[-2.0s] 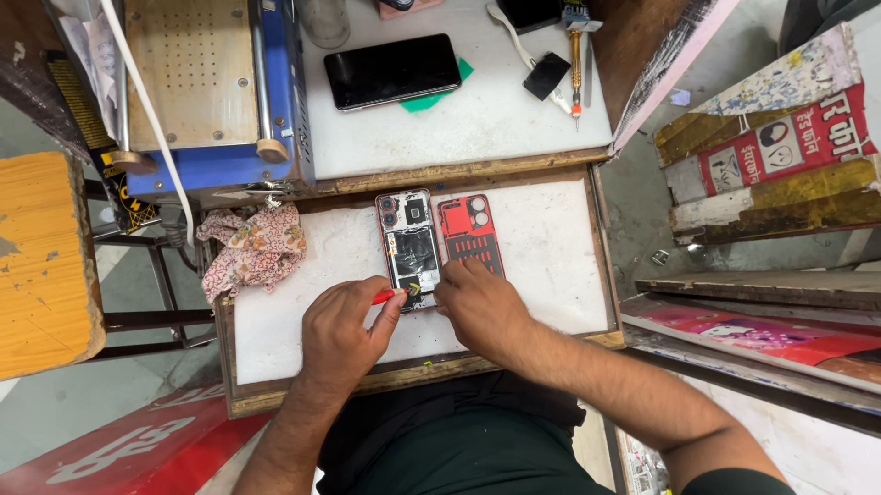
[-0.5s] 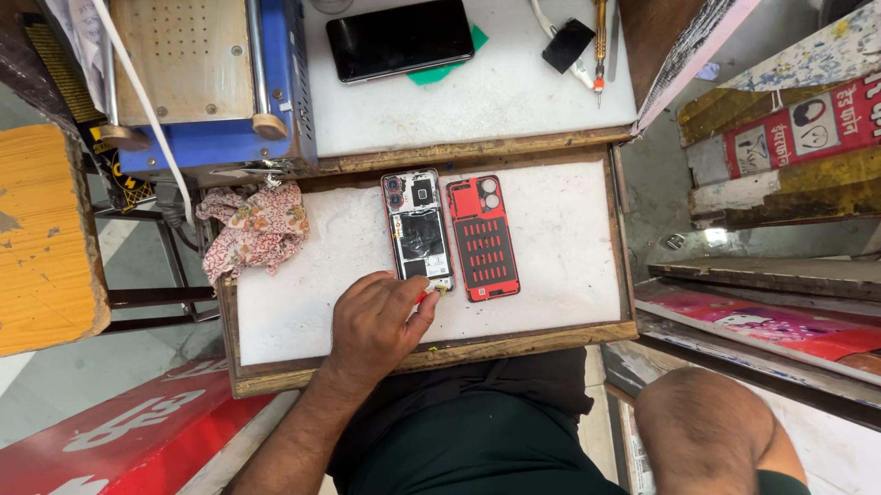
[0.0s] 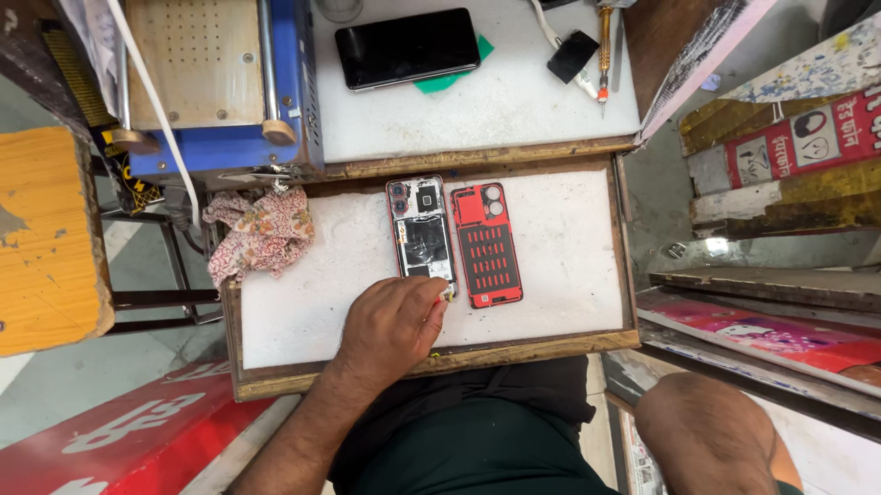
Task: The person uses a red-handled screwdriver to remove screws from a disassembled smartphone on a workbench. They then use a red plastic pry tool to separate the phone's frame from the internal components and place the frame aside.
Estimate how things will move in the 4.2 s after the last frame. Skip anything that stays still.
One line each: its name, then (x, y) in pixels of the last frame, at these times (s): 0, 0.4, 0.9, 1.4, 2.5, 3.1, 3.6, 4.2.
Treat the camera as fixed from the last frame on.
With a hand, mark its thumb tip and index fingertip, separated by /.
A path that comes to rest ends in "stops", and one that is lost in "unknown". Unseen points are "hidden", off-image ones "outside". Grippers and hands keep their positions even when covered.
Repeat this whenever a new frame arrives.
red-handled screwdriver: (439, 298) (435, 297) hidden hidden hidden hidden (388, 323) (391, 302)
left hand: (443, 303)/(441, 281) (440, 302)/(434, 280) (455, 308)/(463, 287) (456, 298)/(436, 281) outside/(389, 492) (374, 490)/(401, 460) (403, 321)/(401, 309) (404, 302)/(386, 274)

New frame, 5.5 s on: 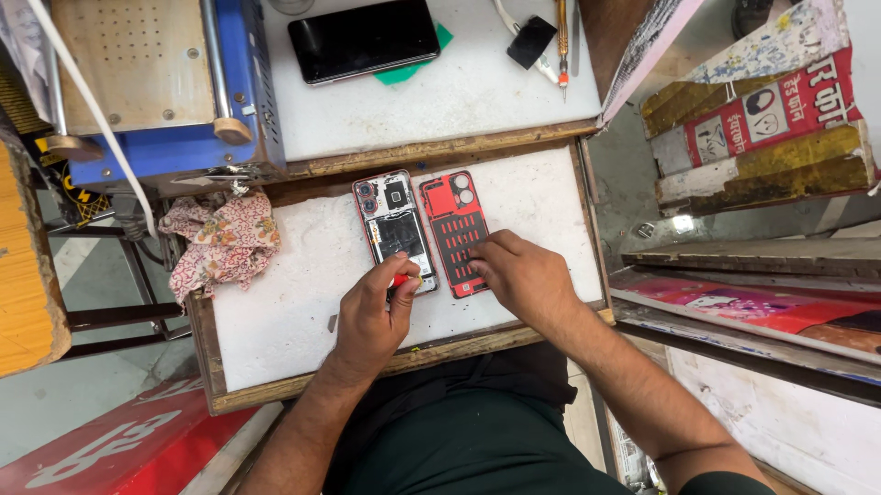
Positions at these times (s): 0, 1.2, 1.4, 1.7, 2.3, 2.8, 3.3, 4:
red-handled screwdriver: (401, 281) (413, 282) (415, 282) (415, 284) (404, 283) (394, 281) (347, 295) hidden
left hand: (418, 280)/(400, 256) (429, 285)/(417, 265) (427, 286)/(416, 265) (429, 287)/(418, 266) (436, 287)/(421, 272) (420, 280)/(396, 256) (366, 286)/(339, 272) (401, 300)/(393, 279)
right hand: (472, 268)/(475, 254) (437, 290)/(434, 276) (435, 292)/(434, 277) (435, 293)/(434, 276) (439, 293)/(437, 278) (432, 287)/(431, 276) (439, 288)/(434, 279) (436, 291)/(435, 283)

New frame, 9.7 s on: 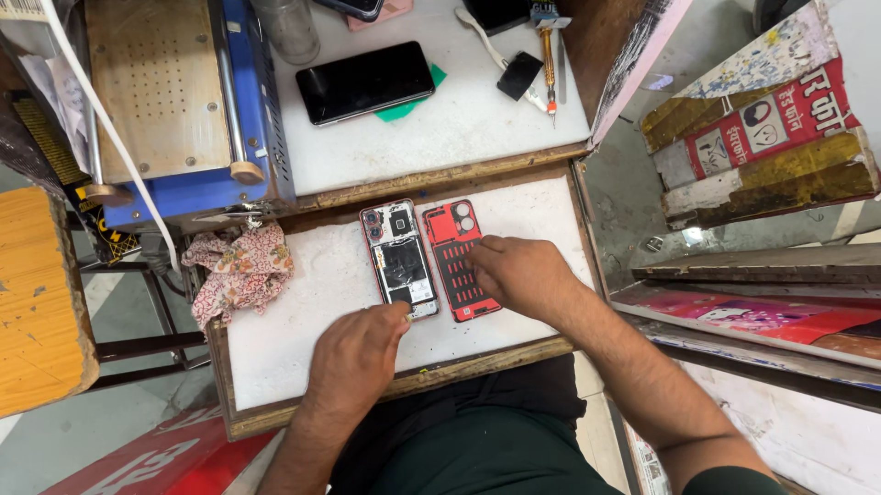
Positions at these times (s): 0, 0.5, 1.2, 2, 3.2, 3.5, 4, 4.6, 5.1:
red-handled screwdriver: (395, 325) (397, 323) (398, 326) hidden hidden (389, 320) (365, 315) (365, 329) (359, 342)
left hand: (405, 327)/(398, 304) (404, 328)/(393, 297) (401, 331)/(397, 301) (414, 326)/(406, 318) (408, 326)/(408, 303) (407, 315)/(391, 294) (384, 315)/(363, 295) (385, 327)/(363, 309) (378, 339)/(354, 322)
right hand: (479, 276)/(473, 260) (479, 290)/(469, 279) (493, 418)/(473, 424) (450, 345)/(433, 340) (424, 341)/(422, 330) (425, 333)/(424, 322) (426, 326)/(416, 315) (422, 328)/(423, 323) (419, 329)/(422, 325)

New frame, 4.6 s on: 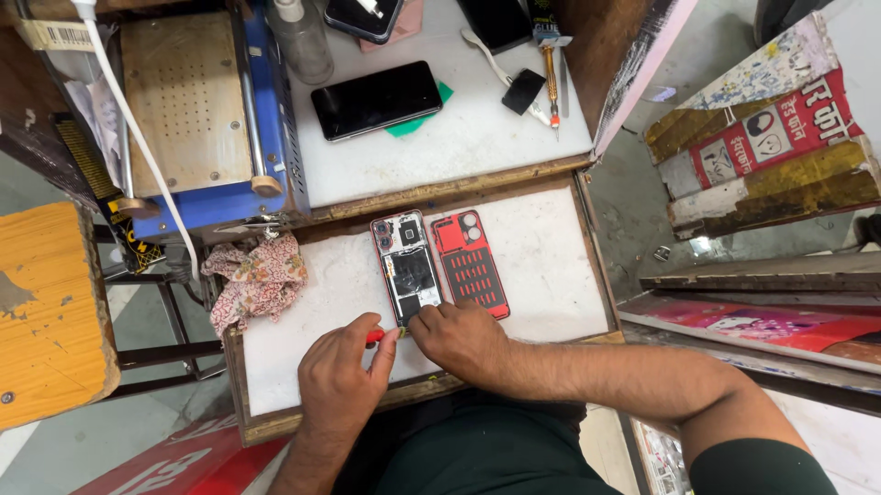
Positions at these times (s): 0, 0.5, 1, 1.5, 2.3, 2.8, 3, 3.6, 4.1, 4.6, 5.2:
red-handled screwdriver: (376, 336) (369, 349) (362, 330) (359, 328) (358, 333) (350, 332) (354, 333) (365, 327) (362, 327) (364, 320) (370, 318)
left hand: (395, 334)/(374, 316) (388, 346)/(365, 329) (381, 328)/(358, 310) (379, 327)/(353, 310) (378, 331)/(351, 313) (372, 329)/(346, 312) (375, 330)/(348, 313) (383, 327)/(361, 306) (372, 326)/(338, 284) (381, 321)/(350, 286) (387, 321)/(363, 287)
right hand: (431, 336)/(431, 331) (428, 337)/(430, 332) (421, 337)/(424, 329) (423, 337)/(427, 332) (423, 340)/(427, 335) (425, 338)/(425, 329) (436, 327)/(431, 315) (497, 286)/(495, 278) (478, 333)/(477, 281) (487, 317)/(486, 276) (476, 337)/(471, 285)

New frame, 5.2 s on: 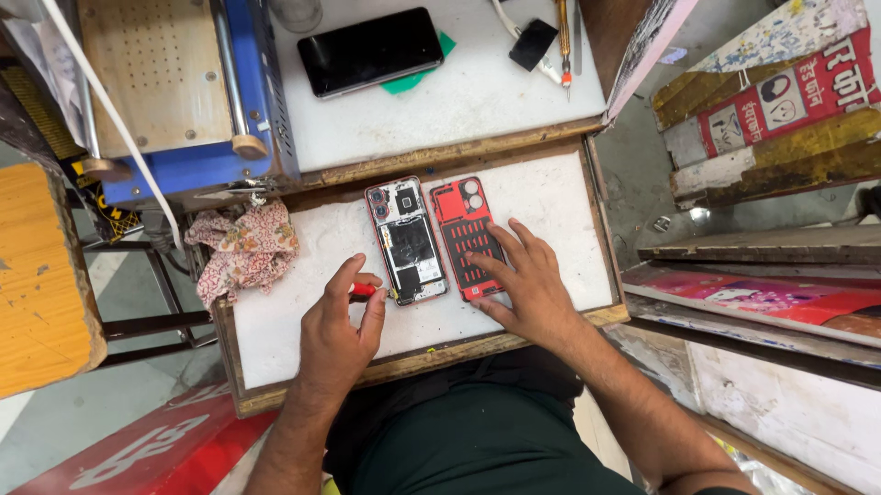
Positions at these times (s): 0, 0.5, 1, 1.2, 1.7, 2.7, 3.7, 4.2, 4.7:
left hand: (383, 294)/(358, 258) (386, 291)/(361, 263) (389, 288)/(351, 264) (390, 290)/(357, 265) (389, 290)/(356, 264) (397, 313)/(406, 288) (397, 300)/(387, 279) (399, 302)/(390, 276) (400, 300)/(397, 279)
right hand: (475, 309)/(471, 256) (446, 340)/(431, 320) (424, 352)/(407, 333) (423, 351)/(409, 333) (426, 347)/(410, 330) (427, 349)/(414, 330) (425, 314)/(417, 298) (415, 304)/(410, 286) (417, 307)/(409, 283)

